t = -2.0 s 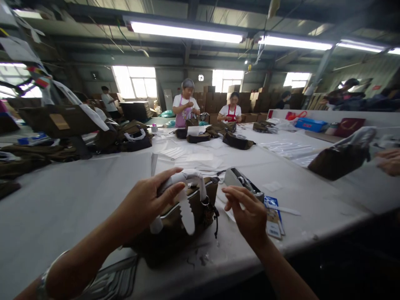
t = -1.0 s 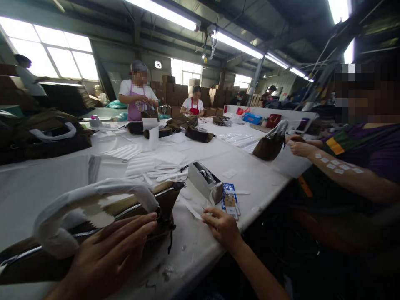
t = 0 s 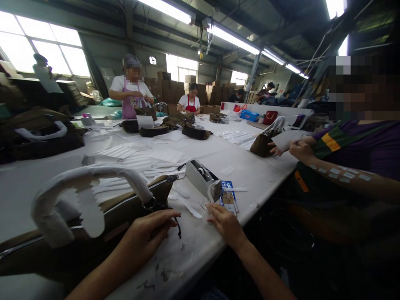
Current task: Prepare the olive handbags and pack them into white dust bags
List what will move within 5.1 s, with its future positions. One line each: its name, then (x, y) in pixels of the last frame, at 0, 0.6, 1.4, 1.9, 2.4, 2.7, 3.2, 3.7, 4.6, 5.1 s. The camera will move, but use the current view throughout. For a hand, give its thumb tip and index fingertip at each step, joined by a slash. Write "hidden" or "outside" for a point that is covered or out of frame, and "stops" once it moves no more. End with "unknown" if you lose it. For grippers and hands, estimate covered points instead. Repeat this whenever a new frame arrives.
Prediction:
olive handbag with white-wrapped handles: (91, 232) (91, 232) (91, 232) (91, 232) (93, 229) (94, 232) (98, 228) (100, 238) (90, 235) (94, 239)
left hand: (171, 226)/(181, 216) (170, 228)/(182, 220) (170, 245)/(173, 252) (149, 236)/(157, 232) (146, 231)/(154, 226) (152, 236)/(156, 231) (151, 216)/(151, 197) (121, 191)/(138, 187) (143, 190)/(141, 189) (145, 222)/(136, 198)
right hand: (211, 218)/(205, 209) (209, 221)/(200, 219) (212, 201)/(205, 203) (179, 203)/(174, 201) (167, 218)/(160, 218) (156, 232)/(153, 225) (163, 196)/(156, 201) (155, 187)/(148, 197) (154, 241)/(146, 239) (166, 225)/(159, 225)

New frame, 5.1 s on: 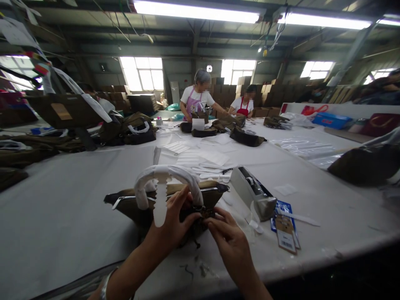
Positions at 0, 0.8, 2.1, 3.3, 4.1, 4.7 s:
left hand: (194, 212)/(191, 189) (194, 211)/(193, 201) (196, 220)/(191, 203) (186, 208)/(190, 203) (189, 198)/(190, 200) (189, 195)/(186, 201)
right hand: (212, 223)/(206, 221) (203, 237)/(197, 241) (217, 224)/(208, 220) (206, 216)/(203, 223) (209, 206)/(204, 205) (229, 209)/(226, 206)

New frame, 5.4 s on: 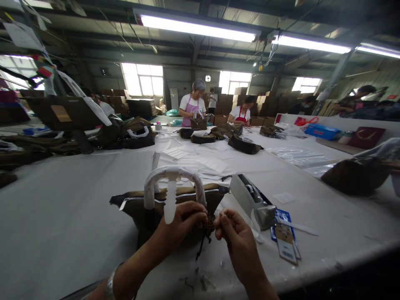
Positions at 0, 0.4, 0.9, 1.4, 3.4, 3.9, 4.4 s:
white wrapping paper sheet: hidden hidden hidden hidden hidden (239, 159) (215, 257)
left hand: (206, 214)/(206, 216) (210, 221)/(214, 225) (211, 222)/(214, 231) (209, 222)/(209, 235) unknown
right hand: (222, 216)/(220, 216) (218, 218)/(215, 218) (218, 219)/(213, 218) (212, 222)/(209, 223) (209, 166)/(211, 164) (259, 161)/(257, 159) (229, 279)/(228, 264)

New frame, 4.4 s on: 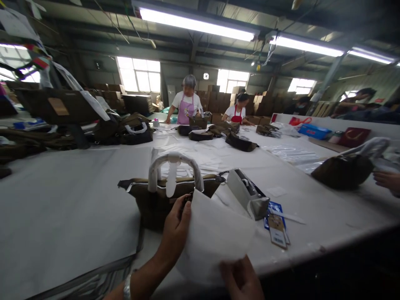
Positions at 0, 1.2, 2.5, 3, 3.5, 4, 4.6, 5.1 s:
white wrapping paper sheet: (214, 240) (199, 218) (203, 239) (195, 228) (195, 214) (194, 212) (182, 236) (189, 237)
left hand: (190, 202)/(191, 196) (205, 214)/(206, 230) (203, 217)/(203, 219) (198, 217)/(198, 205) (184, 214)/(188, 196) (188, 213)/(188, 203) (179, 211)/(182, 204) (198, 217)/(197, 212)

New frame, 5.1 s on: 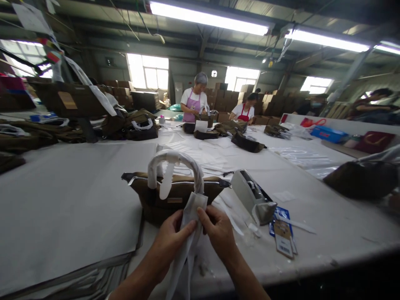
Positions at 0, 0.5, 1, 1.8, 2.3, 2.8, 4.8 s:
white wrapping paper sheet: (188, 240) (189, 232) (189, 231) (186, 236) (185, 237) (183, 238) (187, 234)
left hand: (198, 220)/(198, 214) (198, 216)/(196, 211) (198, 217)/(197, 213) (197, 218)/(197, 213) (195, 221)/(197, 212) (193, 220)/(197, 212) (186, 242)/(187, 240)
right hand: (198, 210)/(201, 225) (264, 191)/(266, 196) (284, 200)/(278, 201) (247, 223)/(246, 224) (199, 202)/(205, 212) (212, 206)/(208, 210) (269, 192)/(265, 197)

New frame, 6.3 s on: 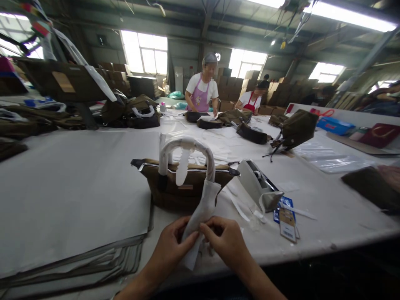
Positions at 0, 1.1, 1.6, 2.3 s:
white wrapping paper sheet: (200, 223) (206, 225) (210, 224) (210, 224)
left hand: (200, 233)/(200, 220) (207, 230)/(199, 206) (192, 220)/(190, 209) (151, 189)/(144, 181)
right hand: (200, 224)/(203, 235) (206, 219)/(198, 213) (255, 220)/(250, 218) (280, 222)/(275, 215)

